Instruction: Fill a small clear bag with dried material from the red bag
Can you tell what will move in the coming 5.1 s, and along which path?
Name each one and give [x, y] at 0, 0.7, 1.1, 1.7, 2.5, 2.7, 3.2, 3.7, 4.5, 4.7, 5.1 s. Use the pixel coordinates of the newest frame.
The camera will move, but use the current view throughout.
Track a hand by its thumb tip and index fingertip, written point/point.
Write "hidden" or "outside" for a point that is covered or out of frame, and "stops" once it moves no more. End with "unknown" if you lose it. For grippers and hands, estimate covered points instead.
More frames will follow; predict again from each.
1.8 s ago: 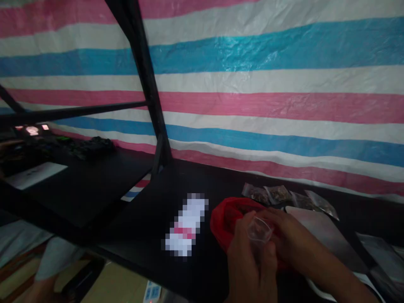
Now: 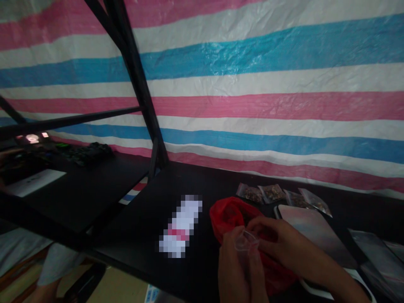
small clear zip bag: [246, 247] [235, 245] [228, 244] [228, 240] [236, 237] [248, 239] [250, 235] [251, 238] [254, 238] stops
small clear scoop cup: hidden hidden hidden [246, 236] [256, 233] [265, 226] [262, 226] [263, 228] [268, 229] stops
red plastic bag: [246, 237] [245, 235] [247, 237] [258, 248] [264, 251] stops
right hand: [254, 239]/[243, 235] [252, 232]/[245, 229] [259, 220]/[251, 216] [251, 227]/[248, 227] [257, 223]/[253, 229] [266, 217]/[262, 224] [262, 219]/[258, 219] [259, 236]/[250, 228] [269, 242]/[252, 225] [271, 237]/[251, 223] [266, 235]/[252, 222]

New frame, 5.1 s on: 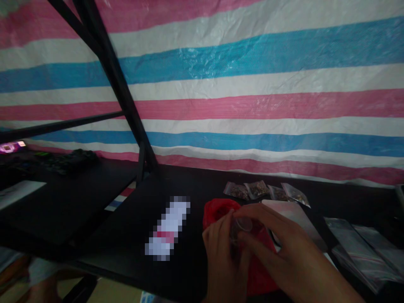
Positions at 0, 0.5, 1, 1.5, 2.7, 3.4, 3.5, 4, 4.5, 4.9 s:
small clear zip bag: [235, 234] [239, 230] [240, 229] [236, 227] [232, 228] [239, 232] [239, 232] [240, 230] [240, 228] [222, 221]
small clear scoop cup: [243, 225] [248, 218] [247, 218] [239, 216] [236, 216] [244, 222] [244, 223] [245, 224] [247, 222] [265, 241]
left hand: [241, 236]/[233, 215] [245, 234]/[236, 213] [242, 234]/[234, 211] [243, 233]/[234, 211] [240, 227]/[234, 209] [248, 230]/[237, 211] [249, 230]/[239, 211] [252, 235]/[241, 213] [248, 232]/[238, 209] [226, 214]/[223, 204]
right hand: [241, 230]/[228, 219] [246, 221]/[237, 216] [244, 219]/[237, 212] [239, 220]/[237, 218] [242, 218]/[237, 216] [248, 221]/[241, 215] [250, 226]/[240, 213] [254, 226]/[244, 238] [251, 220]/[237, 211] [262, 232]/[248, 224]

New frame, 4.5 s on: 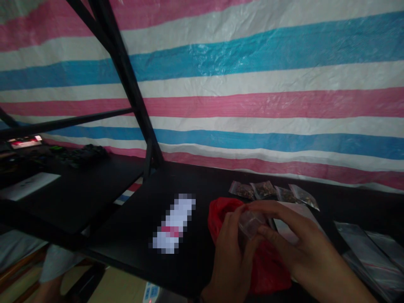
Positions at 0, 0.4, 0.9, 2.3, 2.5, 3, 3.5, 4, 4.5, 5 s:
small clear zip bag: [247, 227] [229, 220] [216, 213] [231, 220] [235, 213] [227, 209] [253, 218] [252, 215] [249, 212] [247, 213]
small clear scoop cup: [255, 222] [273, 242] hidden hidden hidden [242, 220] hidden hidden hidden hidden
red plastic bag: [249, 244] [249, 244] [248, 243] [231, 221] [234, 221] stops
left hand: [255, 232]/[245, 208] [233, 213]/[229, 202] [220, 205]/[216, 199] [238, 220]/[226, 199] [239, 215]/[236, 200] [231, 208]/[229, 196] [257, 219]/[251, 204] [257, 218]/[252, 205] [242, 218]/[244, 199] [240, 218]/[242, 199]
right hand: [260, 220]/[245, 210] [270, 232]/[255, 224] [256, 233]/[247, 243] [249, 217]/[239, 208] [256, 210]/[244, 208] [268, 218]/[260, 222] [186, 247]/[175, 232] [222, 231]/[208, 214] [183, 246]/[169, 236] [197, 241]/[185, 227]

